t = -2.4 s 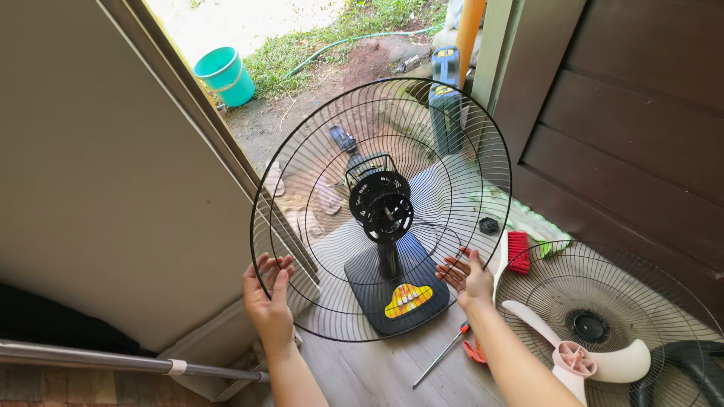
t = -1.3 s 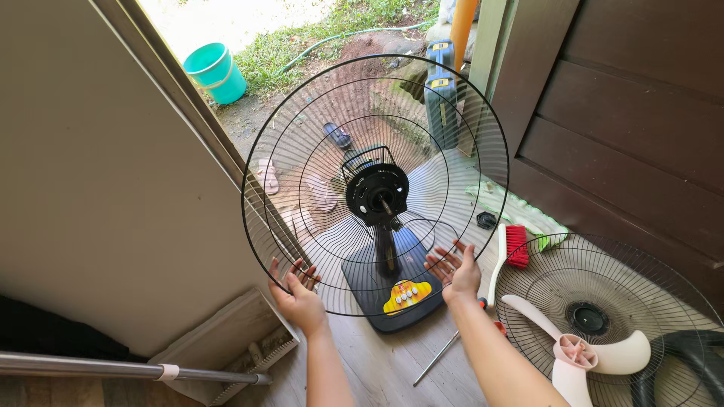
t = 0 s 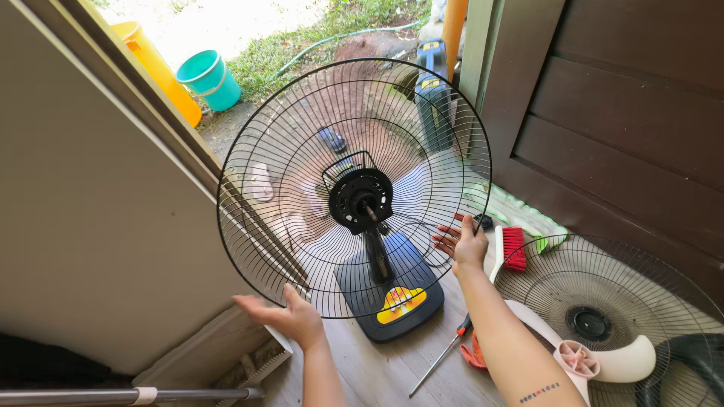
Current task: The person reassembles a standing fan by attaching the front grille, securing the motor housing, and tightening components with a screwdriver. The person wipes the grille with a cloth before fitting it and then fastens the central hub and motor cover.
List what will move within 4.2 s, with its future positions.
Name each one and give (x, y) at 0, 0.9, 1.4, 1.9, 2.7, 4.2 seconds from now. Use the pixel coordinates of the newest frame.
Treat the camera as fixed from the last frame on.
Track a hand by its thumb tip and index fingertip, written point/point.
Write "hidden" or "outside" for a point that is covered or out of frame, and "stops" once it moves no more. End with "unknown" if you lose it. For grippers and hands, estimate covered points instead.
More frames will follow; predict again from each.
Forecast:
black wire rear fan grille with handle: (356, 191) (341, 177) (346, 180) (345, 185) (351, 181) (348, 186)
black plastic locking nut: (483, 223) (483, 223) (476, 217) (457, 252) (436, 201) (344, 203)
left hand: (286, 285)/(243, 291) (374, 199)/(353, 185) (372, 203)/(350, 191) (370, 207)/(350, 194) (357, 209)/(363, 178) (341, 214)/(332, 200)
right hand: (470, 214)/(458, 216) (483, 231)/(483, 229) (483, 231)/(479, 214) (464, 256)/(457, 244) (435, 223)/(452, 207) (352, 226)/(331, 192)

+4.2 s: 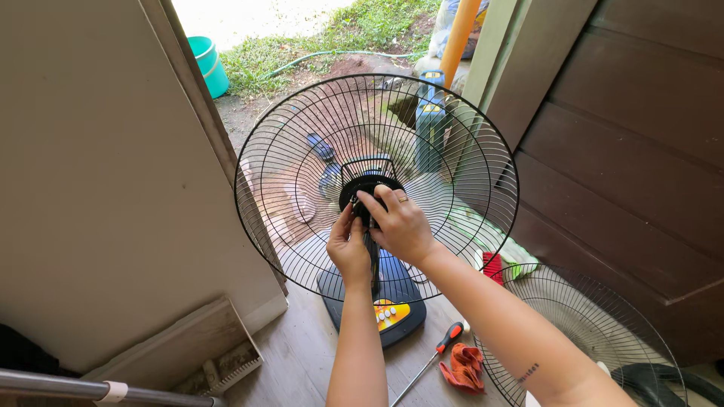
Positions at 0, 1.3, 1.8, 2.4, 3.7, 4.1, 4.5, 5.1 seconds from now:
black wire rear fan grille with handle: (374, 190) (374, 190) (374, 190) (374, 190) (369, 202) (361, 199) stops
black plastic locking nut: (363, 208) (369, 212) (374, 213) (371, 213) (370, 221) (377, 214) stops
left hand: (358, 218)/(350, 204) (363, 225)/(355, 215) (360, 225)/(350, 214) (331, 228)/(334, 216) (392, 220)/(355, 208) (392, 223)/(373, 200) (395, 226)/(385, 202) (396, 227)/(392, 208)
right hand: (371, 229)/(361, 194) (391, 222)/(361, 199) (395, 232)/(386, 197) (409, 213)/(397, 207) (477, 248)/(495, 220) (476, 241)/(473, 223) stops

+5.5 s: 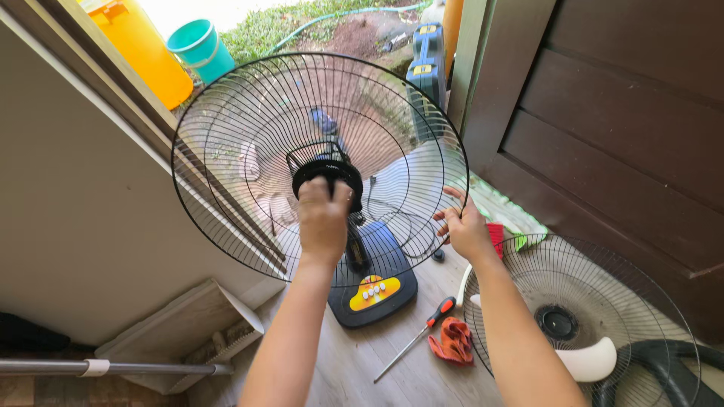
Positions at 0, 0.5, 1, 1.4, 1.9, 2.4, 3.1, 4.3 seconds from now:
black wire rear fan grille with handle: (322, 174) (322, 175) (324, 177) (324, 178) (325, 179) (329, 179) (330, 184) (326, 192)
black plastic locking nut: (327, 188) (327, 194) (330, 190) (327, 191) (329, 192) (331, 192) (333, 195) (337, 202)
left hand: (351, 201)/(337, 182) (345, 206)/(316, 181) (352, 204)/(348, 189) (343, 204)/(320, 181) (344, 206)/(345, 188) (349, 206)/(328, 183) (353, 204)/(341, 188) (358, 208)/(355, 202)
right hand: (448, 211)/(446, 191) (447, 210)/(446, 190) (447, 211)/(446, 191) (447, 211)/(445, 191) (447, 212)/(445, 193) (442, 209)/(435, 207) (437, 203)/(428, 202) (447, 112)/(434, 89)

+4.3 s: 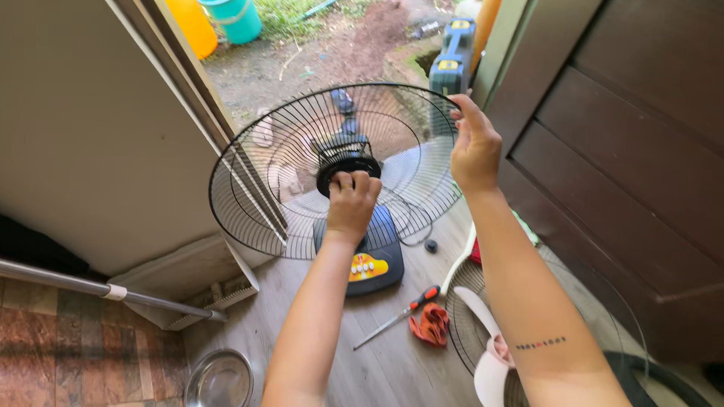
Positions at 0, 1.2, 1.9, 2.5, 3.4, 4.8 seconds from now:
black wire rear fan grille with handle: (343, 171) (332, 179) (340, 187) (336, 185) (328, 152) (304, 124)
black fan stand with motor and base: (362, 242) (362, 242) (362, 242) (362, 242) (348, 208) (357, 210)
left hand: (368, 190)/(367, 184) (358, 206)/(361, 191) (342, 187)/(366, 203) (350, 187)/(360, 198) (327, 124)/(329, 126) (284, 84)/(284, 77)
right hand: (464, 120)/(457, 97) (422, 122)/(400, 95) (406, 109)/(392, 92) (421, 122)/(398, 100) (357, 153)/(364, 111) (345, 179)/(360, 135)

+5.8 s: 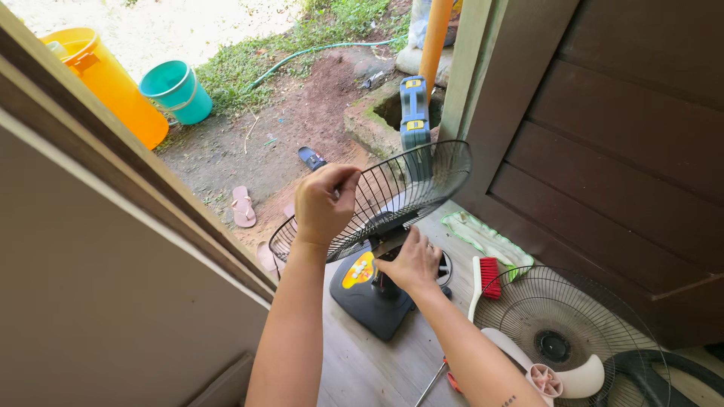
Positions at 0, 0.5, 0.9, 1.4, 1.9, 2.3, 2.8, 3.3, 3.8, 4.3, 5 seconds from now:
black wire rear fan grille with handle: (373, 203) (362, 198) (355, 211) (356, 214) (371, 198) stops
black fan stand with motor and base: (382, 285) (386, 273) (390, 282) (410, 290) stops
left hand: (354, 176)/(354, 173) (324, 174)/(328, 161) (301, 178)/(309, 163) (298, 180)/(306, 167) (341, 185)/(304, 149) (349, 207)/(328, 167) (396, 259)/(395, 228) (391, 253)/(398, 219) (391, 254)/(398, 219) (382, 256)/(395, 224) (380, 261)/(394, 225)
right hand: (374, 266)/(415, 228) (381, 256)/(404, 208) (383, 257)/(400, 205) (421, 238)/(429, 212) (446, 289)/(449, 260) (439, 278)/(446, 248) (427, 274)/(438, 237) (424, 262)/(432, 231) (412, 262)/(422, 232) (401, 266)/(420, 241) (395, 263)/(413, 238)

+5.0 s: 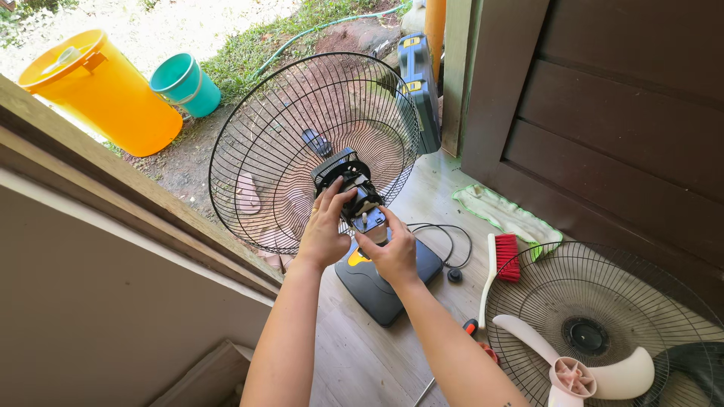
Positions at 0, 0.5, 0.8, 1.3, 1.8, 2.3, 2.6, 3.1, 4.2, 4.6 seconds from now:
black wire rear fan grille with handle: (316, 155) (316, 155) (316, 155) (316, 155) (316, 155) (316, 155) (316, 155) (320, 155) (314, 159) (351, 152)
black fan stand with motor and base: (381, 274) (381, 274) (381, 274) (381, 274) (381, 274) (381, 274) (383, 256) (380, 265) (380, 294) (406, 295)
small oscillation gearbox with dark top plate: (371, 223) (370, 221) (372, 223) (370, 222) (371, 221) (370, 217) (370, 217) (369, 232) (365, 217) (394, 217)
left hand: (343, 235)/(354, 193) (344, 234)/(353, 191) (340, 234)/(354, 192) (339, 233)/(355, 192) (354, 239)/(353, 189) (372, 232)/(351, 186) (367, 230)/(349, 186) (364, 247)/(354, 200) (365, 225)/(359, 205) (389, 230)/(386, 205)
right hand: (358, 236)/(380, 207) (356, 236)/(380, 207) (358, 239)/(381, 209) (358, 242)/(381, 206) (360, 238)/(379, 205) (389, 242)/(392, 207) (377, 262)/(389, 233) (366, 259)/(379, 237) (364, 269)/(371, 249) (385, 265)/(394, 243)

